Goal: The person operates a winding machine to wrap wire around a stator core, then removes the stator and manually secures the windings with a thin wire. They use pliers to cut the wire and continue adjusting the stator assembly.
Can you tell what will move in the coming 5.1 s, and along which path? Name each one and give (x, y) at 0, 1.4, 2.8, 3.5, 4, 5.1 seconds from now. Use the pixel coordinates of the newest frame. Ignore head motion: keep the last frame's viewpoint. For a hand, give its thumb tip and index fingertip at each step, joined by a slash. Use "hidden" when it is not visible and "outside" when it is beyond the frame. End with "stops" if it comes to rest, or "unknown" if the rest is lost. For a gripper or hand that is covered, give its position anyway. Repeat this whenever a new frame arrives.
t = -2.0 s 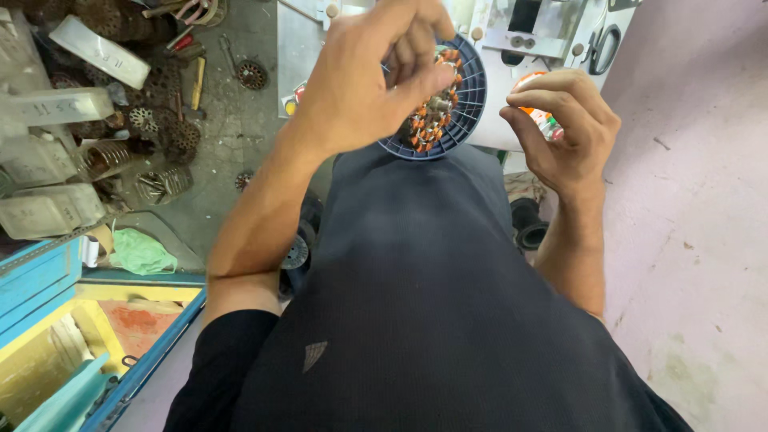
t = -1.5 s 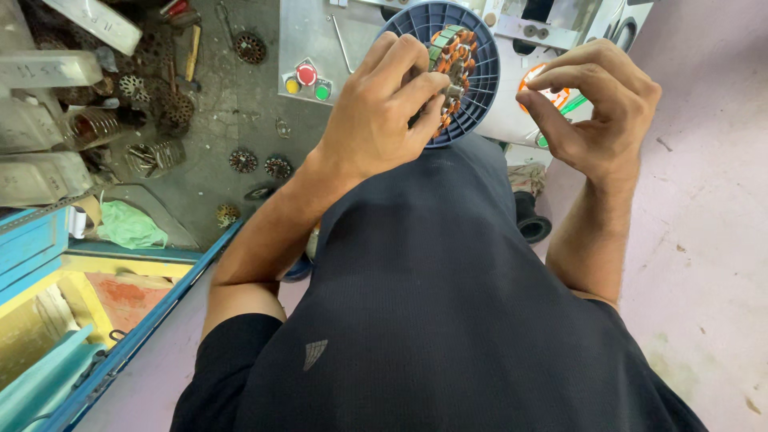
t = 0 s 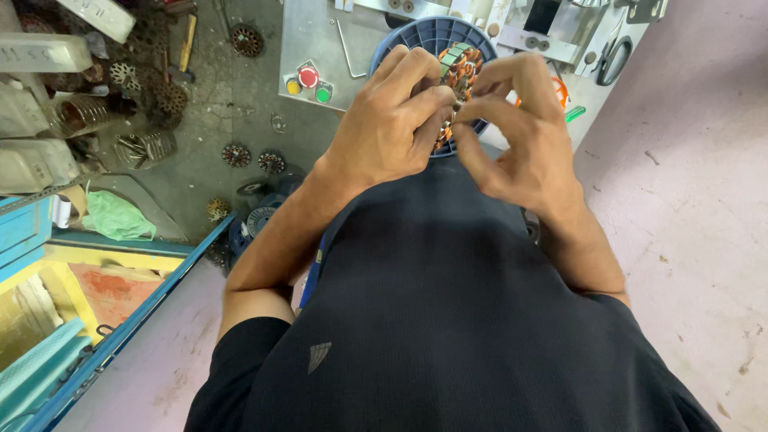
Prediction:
copper-wound stator with shaft: (454, 86) (459, 91) (463, 93) (469, 113) (495, 108) (514, 121)
left hand: (444, 108)/(449, 97) (446, 110)/(451, 102) (451, 112)/(454, 104) (458, 97)/(462, 89) (501, 103)/(518, 75) (472, 95)/(466, 88)
right hand: (465, 115)/(468, 108) (472, 112)/(475, 109) (484, 113)/(486, 109) (505, 114)/(510, 113) (485, 116)/(504, 105) (553, 114)/(576, 109)

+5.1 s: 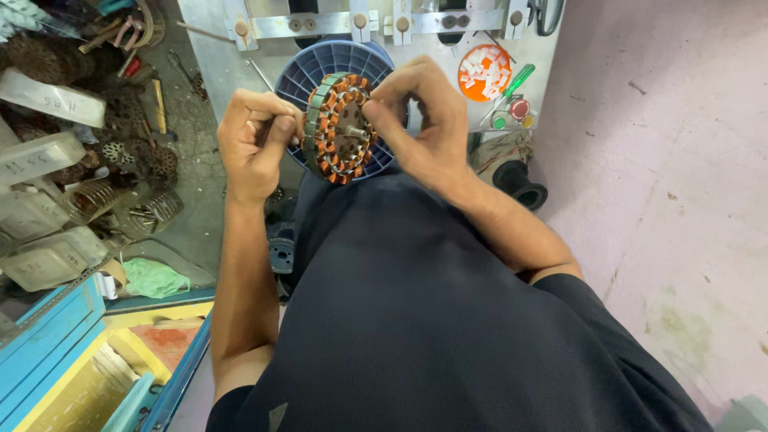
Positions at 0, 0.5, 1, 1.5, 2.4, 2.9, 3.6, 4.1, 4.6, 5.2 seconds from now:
copper-wound stator with shaft: (338, 127) (337, 138) (330, 147) (337, 130) (325, 140) (328, 142) (332, 151) (310, 145) (334, 141) (337, 127)
left hand: (291, 115)/(282, 111) (298, 130)/(281, 117) (292, 161)/(296, 141) (307, 161)/(309, 139) (251, 177)/(248, 176) (236, 198)/(231, 196) (243, 162)/(250, 157) (259, 153)/(252, 150) (303, 170)/(299, 163) (301, 167)/(300, 158)
right hand: (371, 108)/(384, 98) outside unknown

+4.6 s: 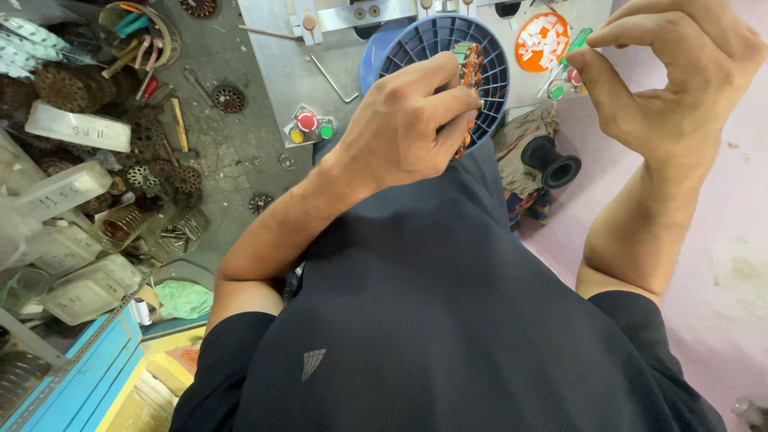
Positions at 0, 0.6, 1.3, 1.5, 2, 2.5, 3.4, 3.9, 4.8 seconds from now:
copper-wound stator with shaft: (467, 94) (468, 78) (473, 83) (473, 85) (472, 81) (475, 82) (462, 89) stops
left hand: (468, 118)/(468, 109) (467, 114)/(468, 104) (472, 124)/(477, 110) (473, 121)/(480, 108) (470, 126)/(478, 108) (472, 124)/(480, 108) (275, 74)/(266, 70) (294, 54)/(285, 51) unknown
right hand: (599, 66)/(617, 47) (499, 95)/(495, 94) (500, 129)/(500, 120) (493, 126)/(499, 121) (509, 111)/(514, 108) (494, 135)/(497, 125) (516, 109)/(517, 107) (511, 101)/(517, 102) (511, 95)/(521, 91)

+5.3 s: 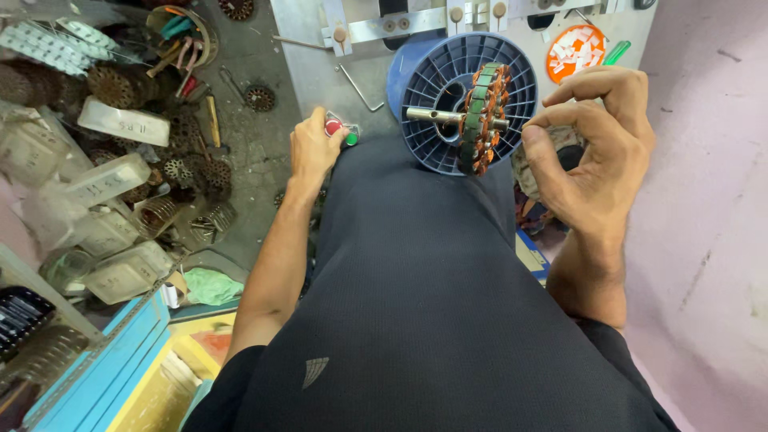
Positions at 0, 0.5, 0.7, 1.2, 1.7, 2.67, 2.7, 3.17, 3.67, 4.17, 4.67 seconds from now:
copper-wound stator with shaft: (484, 119) (484, 119) (484, 119) (497, 120) (504, 119) (503, 120) (502, 119) (501, 114) (514, 102) (543, 99) (506, 133)
black-handled scissors: (642, 4) (642, 4) hidden hidden hidden hidden hidden hidden hidden outside (675, 146)
left hand: (346, 131)/(327, 122) (351, 132)/(335, 111) (376, 109)/(357, 85) (499, 132)/(503, 124) (501, 129)/(499, 125) (481, 76)/(485, 74) (471, 74)/(475, 71) (459, 100)/(468, 84) (465, 96)/(463, 93) (502, 86)/(497, 47) (513, 105)/(516, 91)
right hand: (532, 130)/(538, 130) (535, 129)/(541, 131) (540, 126)/(547, 128) (549, 125)/(554, 123) (537, 135)/(543, 136) (515, 115)/(545, 102) (515, 115)/(541, 104) (568, 84)/(594, 79) unknown

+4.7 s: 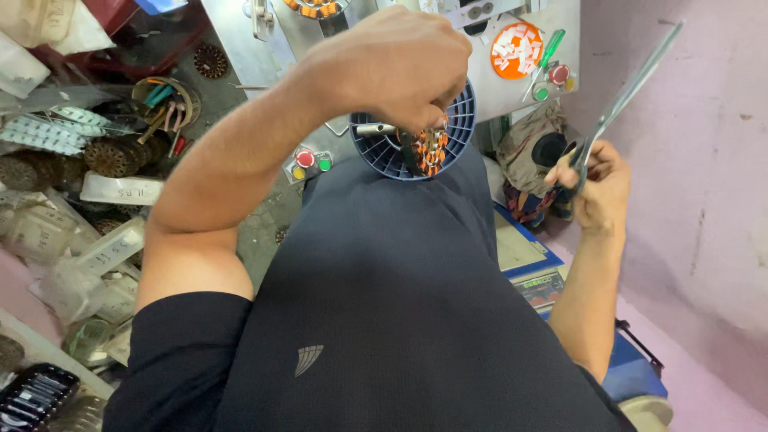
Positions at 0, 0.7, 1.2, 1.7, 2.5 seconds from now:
copper-wound stator with shaft: (425, 139) (421, 132) (412, 132) stops
black-handled scissors: (602, 122) (480, 208) (475, 201) (475, 198) (476, 192)
left hand: (423, 113)/(424, 100) (455, 99)/(445, 98) (442, 97)/(430, 110) (441, 93)/(426, 108) (440, 98)/(424, 113)
right hand: (563, 170)/(573, 152) (492, 270)/(480, 244) (495, 258)/(481, 235) (495, 255)/(481, 229) (494, 248)/(484, 221)

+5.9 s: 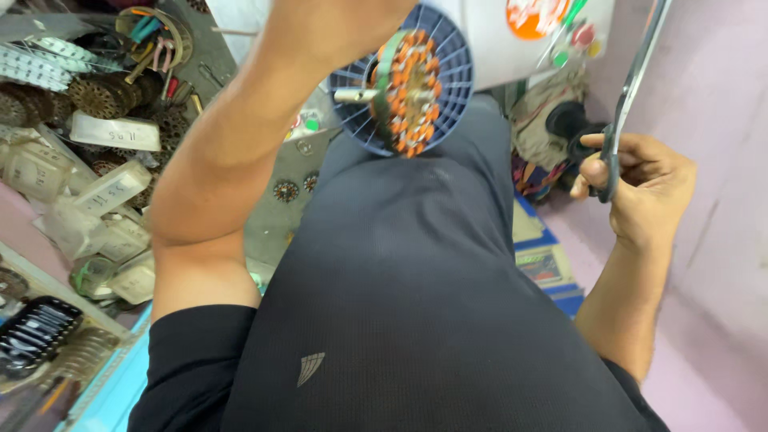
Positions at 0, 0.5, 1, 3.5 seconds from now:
black-handled scissors: (624, 102) outside outside outside
right hand: (584, 162)/(590, 146) (620, 40)/(651, 32) outside outside

